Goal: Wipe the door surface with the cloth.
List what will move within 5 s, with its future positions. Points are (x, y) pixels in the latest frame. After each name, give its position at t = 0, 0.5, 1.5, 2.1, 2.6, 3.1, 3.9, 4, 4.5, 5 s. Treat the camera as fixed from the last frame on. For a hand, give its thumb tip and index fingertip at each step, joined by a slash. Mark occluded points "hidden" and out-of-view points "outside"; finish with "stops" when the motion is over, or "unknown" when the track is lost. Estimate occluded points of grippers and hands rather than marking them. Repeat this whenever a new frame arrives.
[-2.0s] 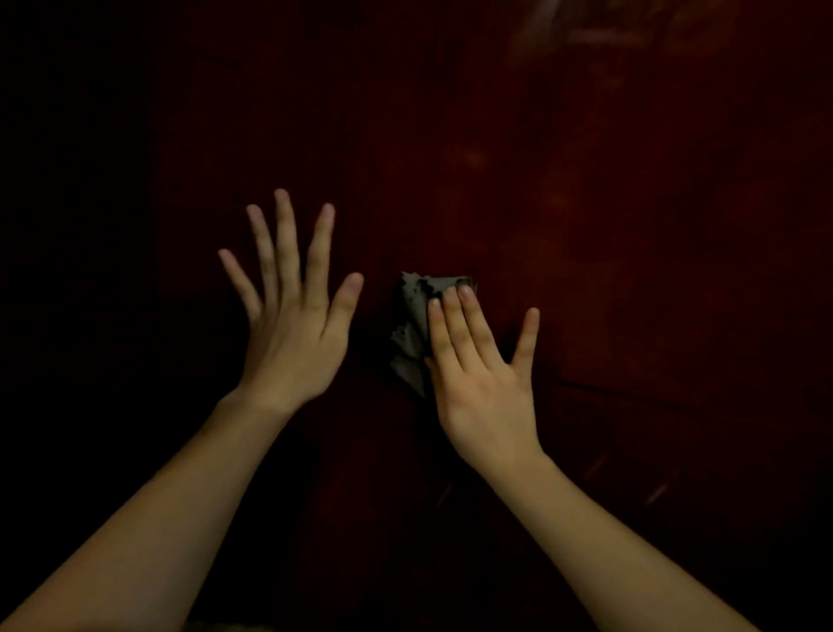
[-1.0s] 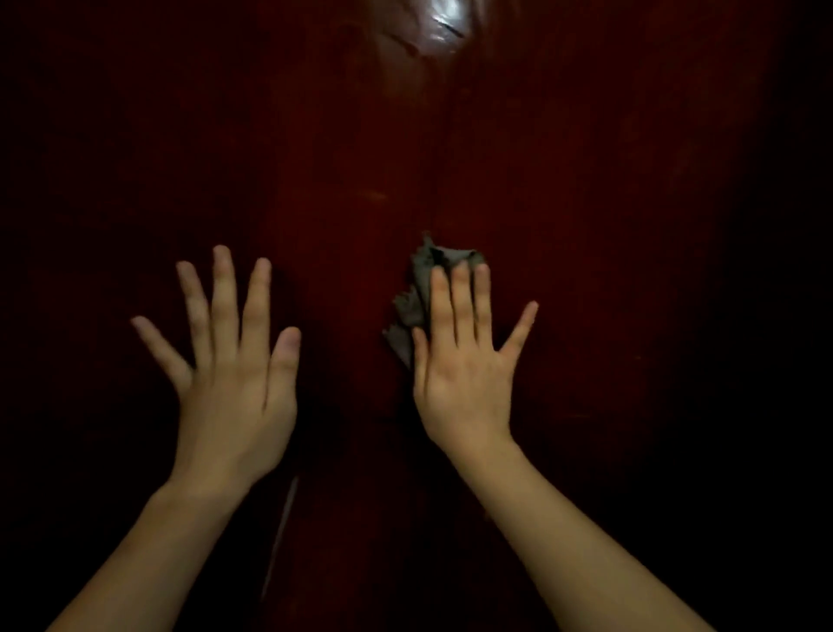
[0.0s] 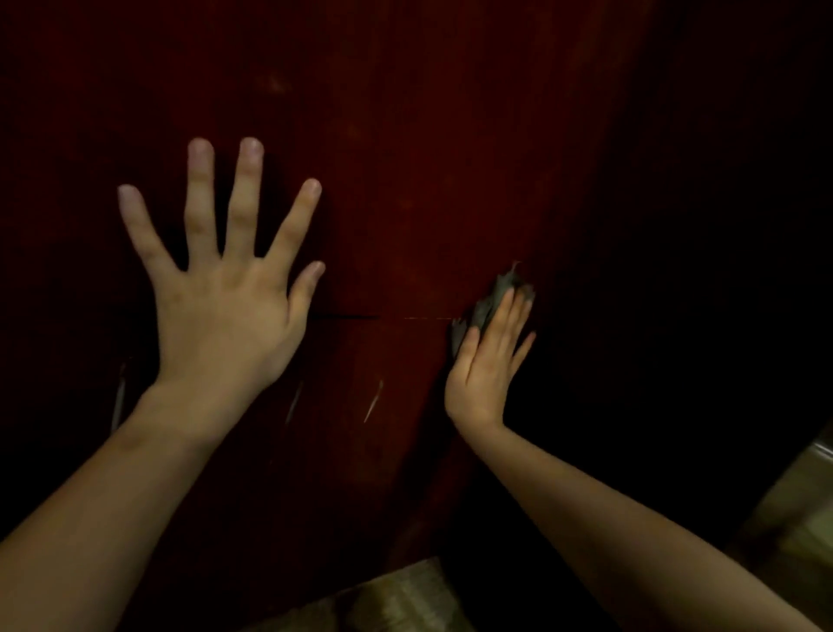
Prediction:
gray cloth: (491, 306) (375, 359) (270, 420) (157, 297) (38, 514) outside outside outside outside outside
left hand: (312, 267)/(297, 177) (266, 284)/(269, 207) (95, 328)/(95, 249) outside outside outside outside outside outside outside
right hand: (481, 326)/(515, 291) (378, 396)/(374, 342) (309, 438)/(273, 405) (187, 343)/(170, 270) (143, 504)/(37, 492) outside outside outside outside (75, 584)/outside

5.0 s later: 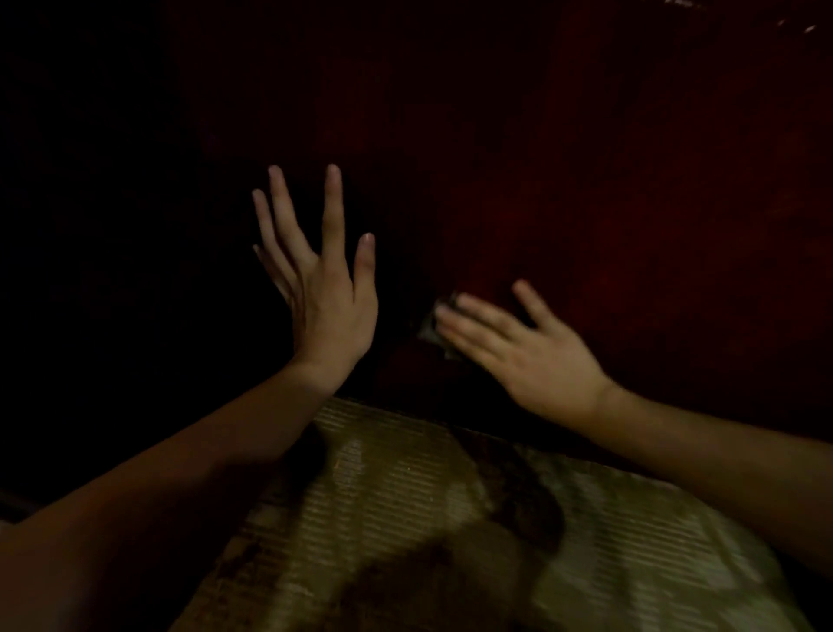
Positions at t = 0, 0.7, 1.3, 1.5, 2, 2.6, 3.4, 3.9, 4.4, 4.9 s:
gray cloth: (440, 327) (745, 99) (692, 334) outside (742, 381) outside outside (721, 346) outside hidden
left hand: (367, 231)/(327, 173) (543, 242)/(514, 163) (601, 223)/(651, 147) (692, 206)/(739, 131) (804, 246)/outside outside outside outside outside unknown
right hand: (495, 349)/(446, 314) (744, 171)/(797, 50) (736, 356)/(707, 313) outside (785, 415)/(766, 373) outside outside (722, 382)/(747, 329) outside unknown

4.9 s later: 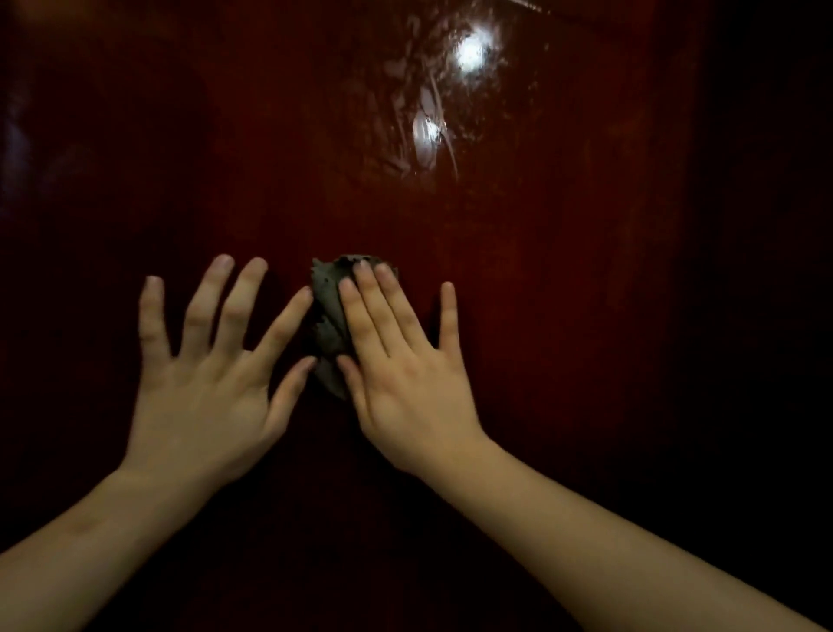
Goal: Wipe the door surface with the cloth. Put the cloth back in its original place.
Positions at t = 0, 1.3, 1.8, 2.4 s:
gray cloth: (338, 310) (139, 447) outside hidden
left hand: (299, 359)/(291, 283) (151, 489)/(138, 484) outside unknown
right hand: (349, 354)/(359, 281) (162, 538)/(170, 417) outside unknown

